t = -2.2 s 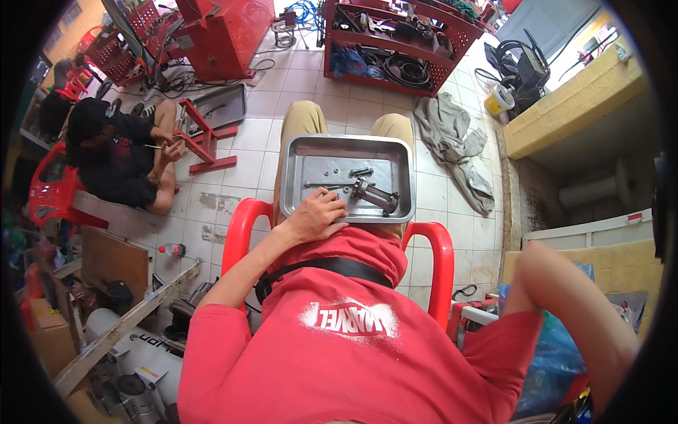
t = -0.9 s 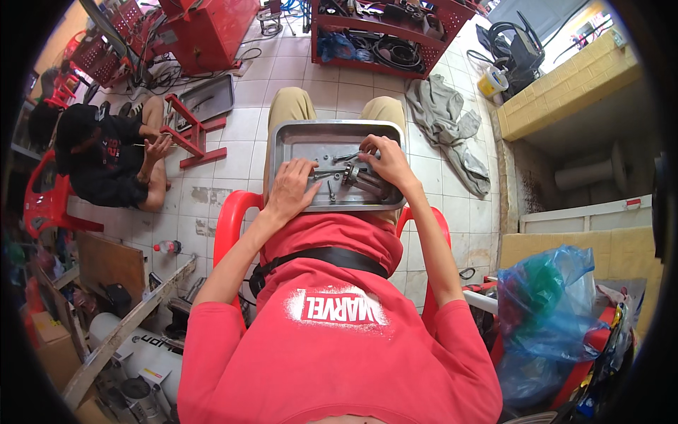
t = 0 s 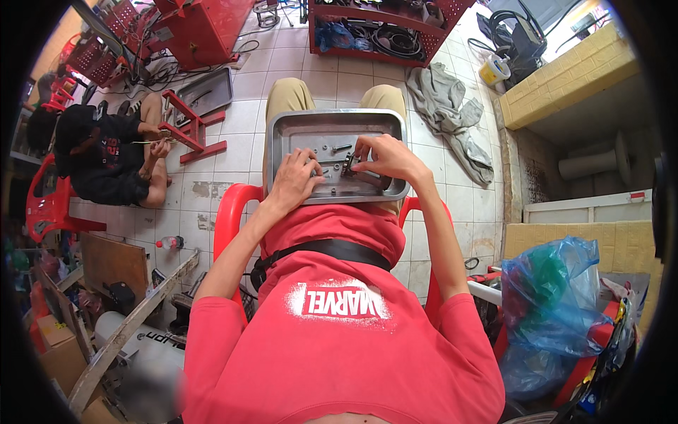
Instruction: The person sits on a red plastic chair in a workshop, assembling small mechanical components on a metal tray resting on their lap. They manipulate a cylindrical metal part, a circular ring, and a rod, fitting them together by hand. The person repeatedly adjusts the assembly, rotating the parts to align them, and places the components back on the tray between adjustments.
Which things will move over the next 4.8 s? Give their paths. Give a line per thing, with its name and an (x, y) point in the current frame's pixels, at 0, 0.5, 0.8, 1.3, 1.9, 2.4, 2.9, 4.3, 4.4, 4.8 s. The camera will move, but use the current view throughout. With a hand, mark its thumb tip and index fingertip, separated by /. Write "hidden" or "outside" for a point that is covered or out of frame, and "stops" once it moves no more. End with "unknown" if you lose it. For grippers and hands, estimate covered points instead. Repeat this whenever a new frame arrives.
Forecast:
cylindrical metal housing with ring and sprocket: (366, 172) (365, 171) (365, 171) (365, 171) (372, 175) (352, 121) (357, 147) (356, 152) (358, 154) (363, 158)
steel bolt: (341, 148) (341, 148) (341, 148) (340, 147) (410, 114) (452, 97) (590, 191) (588, 221) (584, 218) (547, 186)
left hand: (321, 180)/(317, 173) (311, 155)/(308, 155) (316, 162)/(311, 159) (323, 174)/(319, 162) (361, 177)/(365, 160) (356, 113)/(366, 122) (366, 146)/(387, 146) (375, 197)/(353, 117) (374, 200)/(355, 119) (374, 195)/(360, 121)
right hand: (354, 168)/(362, 154) (355, 144)/(355, 138) (348, 146)/(345, 140) (340, 153)/(338, 146) (390, 113)/(389, 108) (403, 110)/(414, 94) (416, 155)/(448, 149) (423, 164)/(442, 135) (422, 161)/(439, 135) (426, 144)/(431, 138)

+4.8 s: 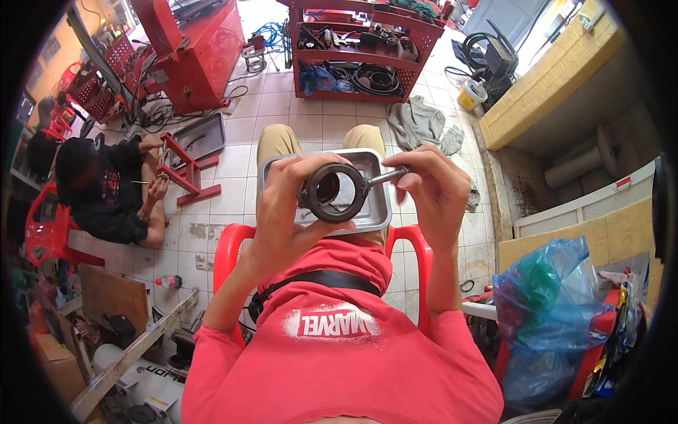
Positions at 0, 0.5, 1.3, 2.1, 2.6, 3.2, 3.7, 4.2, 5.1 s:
cylindrical metal housing with ring and sprocket: (334, 191) (326, 186) (330, 205) (332, 207) (322, 197) (317, 183) (318, 174) (318, 177) (322, 178)
steel bolt: (388, 176) (382, 172) (384, 180) (381, 177) (385, 176) (372, 167) (369, 159) (367, 165) (370, 170)
left hand: (349, 222)/(330, 161) (348, 221)/(321, 158) (356, 235)/(325, 173) (357, 233)/(331, 176) (352, 225)/(327, 173) (337, 189)/(325, 164) (323, 168)/(328, 149) (322, 169)/(328, 154) (333, 182)/(328, 159)
right hand: (387, 174)/(391, 169) (392, 176)/(393, 159) (390, 173)/(382, 170) (383, 171)/(375, 170) (383, 178)/(383, 169) (377, 169)/(380, 160) (378, 160)/(374, 168) (369, 168)/(376, 169) (367, 170)/(366, 182)

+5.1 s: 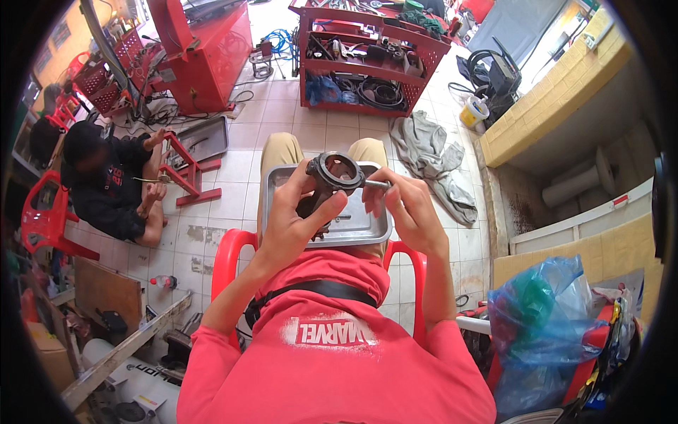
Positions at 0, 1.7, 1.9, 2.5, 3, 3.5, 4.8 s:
cylindrical metal housing with ring and sprocket: (331, 190) (322, 191) (322, 198) (326, 171) (310, 194) (315, 194) (322, 215)
steel bolt: (377, 184) hidden hidden (369, 163) (337, 194) (346, 187) (347, 203)
left hand: (341, 195)/(337, 172) (327, 218)/(309, 164) (325, 233)/(302, 171) (334, 192)/(316, 165) (312, 206)/(307, 202) (314, 204)/(315, 205) (329, 227)/(326, 209)
right hand: (374, 185)/(372, 196) (377, 161)/(360, 160) (374, 167)/(359, 176) (381, 150)/(368, 175) (343, 195)/(338, 203) (352, 190)/(352, 189) (354, 196)/(353, 200)

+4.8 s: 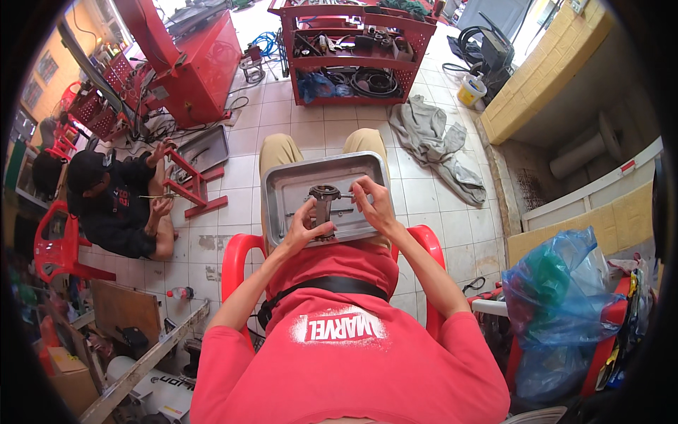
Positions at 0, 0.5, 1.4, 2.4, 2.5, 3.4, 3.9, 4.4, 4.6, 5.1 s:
cylindrical metal housing with ring and sprocket: (323, 211) (322, 209) (324, 216) (336, 225) stops
steel bolt: (346, 196) (344, 193) (345, 197) (352, 208) (356, 208) (353, 202) (353, 203) (354, 203) (357, 206) (358, 206)
left hand: (331, 222)/(327, 205) (328, 218)/(326, 205) (332, 229)/(331, 209) (347, 236)/(340, 221) (348, 238)/(340, 224) (344, 232)/(340, 217) stops
right hand: (352, 188)/(353, 192) (347, 191)/(351, 188) (345, 193)/(350, 196) (352, 207)/(359, 203) (354, 206)/(359, 203) (358, 203)/(358, 199) (356, 203)/(359, 202) (359, 199)/(361, 198) (362, 199)/(363, 198) (360, 202)/(363, 204)

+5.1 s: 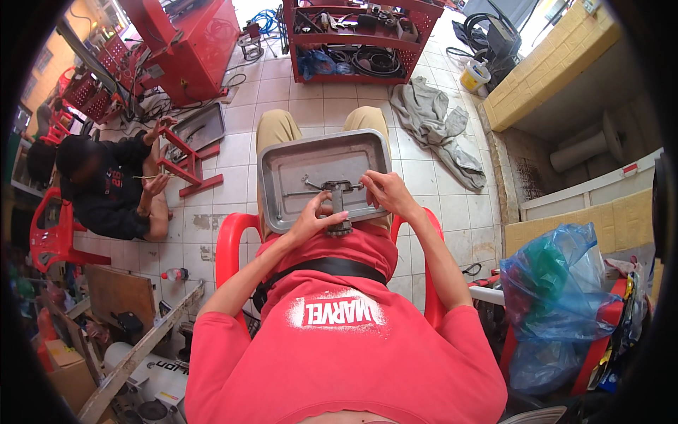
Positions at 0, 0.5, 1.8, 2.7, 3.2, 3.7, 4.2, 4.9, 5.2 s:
steel bolt: (358, 185) (357, 185) (353, 183) (351, 182) (351, 182) (352, 183) (354, 184) (352, 196) (353, 199)
right hand: (360, 181)/(363, 183) (360, 183)/(362, 183) (355, 186)/(354, 184) (356, 182)/(356, 178) (354, 187)/(356, 179) (355, 184)/(357, 180) (356, 183)/(356, 177) (346, 209)/(340, 178) (339, 223)/(339, 180)

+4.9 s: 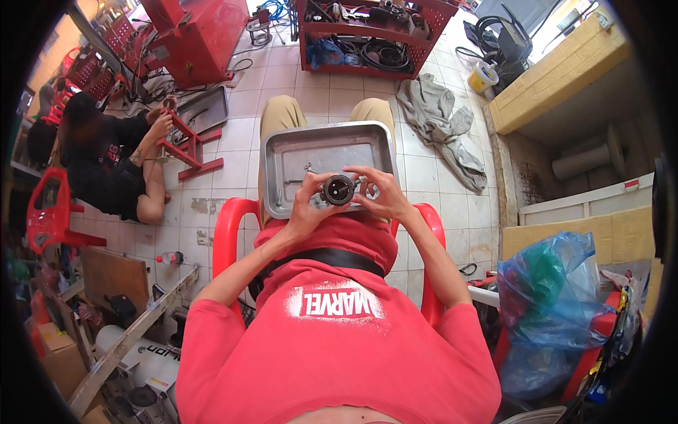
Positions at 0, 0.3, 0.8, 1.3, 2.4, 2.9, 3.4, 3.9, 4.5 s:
cylindrical metal housing with ring and sprocket: (338, 191) (339, 193) (347, 220) (295, 161) (335, 166) (339, 164) (337, 157) (337, 144) (335, 147)
steel bolt: (356, 188) (357, 191) hidden hidden (301, 156) (305, 169) (304, 138) (312, 132) (312, 135)
steel bolt: (316, 173) (316, 173) (316, 173) (316, 173) (412, 146) (417, 158) (401, 135) (381, 123) (377, 126)
left hand: (347, 207)/(336, 176) (341, 205)/(337, 176) (354, 246)/(358, 222) (307, 163)/(309, 153) (344, 195)/(336, 139) (351, 204)/(333, 139) (347, 178)/(344, 134) (346, 159)/(340, 125) (344, 162)/(338, 128)
right hand: (350, 200)/(346, 168) (341, 214)/(345, 169) (351, 243)/(335, 209) (352, 171)/(351, 161) (413, 164)/(427, 138) (409, 163)/(421, 151) (405, 135)/(407, 129) (395, 122)/(393, 118) (389, 116)/(392, 119)

